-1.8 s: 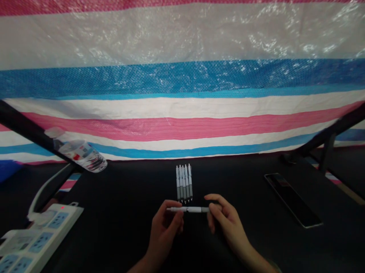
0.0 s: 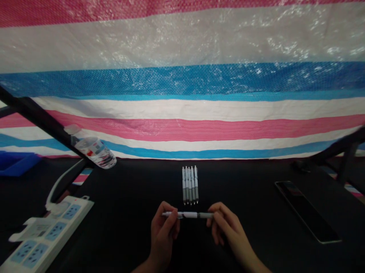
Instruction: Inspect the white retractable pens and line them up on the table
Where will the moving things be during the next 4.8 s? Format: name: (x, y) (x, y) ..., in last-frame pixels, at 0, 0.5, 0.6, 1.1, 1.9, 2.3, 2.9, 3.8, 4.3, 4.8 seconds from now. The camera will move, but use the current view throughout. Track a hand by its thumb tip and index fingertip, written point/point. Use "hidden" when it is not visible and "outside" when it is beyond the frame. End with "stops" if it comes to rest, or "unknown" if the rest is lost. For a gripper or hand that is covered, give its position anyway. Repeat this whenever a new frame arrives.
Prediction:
white retractable pen with gray grip: (189, 215) (194, 207) (193, 206) (191, 213) (189, 214) (190, 216) (186, 206) (184, 209) (183, 206) (180, 194)
left hand: (177, 208)/(175, 219) (172, 202)/(169, 213) (170, 201)/(169, 211) (177, 205)/(175, 214) (178, 207)/(175, 216) (179, 206)/(176, 215) (181, 201)/(182, 197) (182, 197)/(177, 182) (181, 195)/(176, 181) (181, 183)/(176, 169)
right hand: (212, 211)/(209, 219) (225, 208)/(224, 209) (225, 207)/(225, 209) (212, 216)/(209, 213) (210, 217)/(207, 212) (207, 220)/(207, 229) (200, 224)/(194, 231) (200, 221)/(194, 223) (201, 220)/(194, 221) (203, 218)/(196, 218)

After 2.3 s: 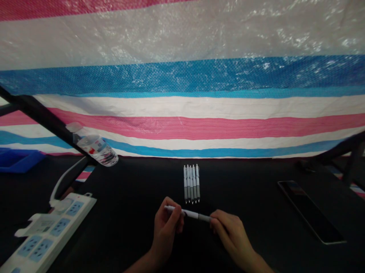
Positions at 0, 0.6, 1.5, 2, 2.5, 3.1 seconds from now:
white retractable pen with gray grip: (191, 215) (188, 204) (185, 207) (184, 205) (182, 193) (183, 184)
left hand: (180, 205)/(177, 213) (182, 200)/(184, 195) (184, 196)/(179, 180) (182, 193)/(178, 180) (183, 182)/(178, 168) (184, 198)/(184, 177)
right hand: (209, 219)/(209, 228) (201, 223)/(195, 229) (202, 220)/(195, 222) (202, 219)/(195, 220) (204, 217)/(198, 217) (211, 207)/(207, 201)

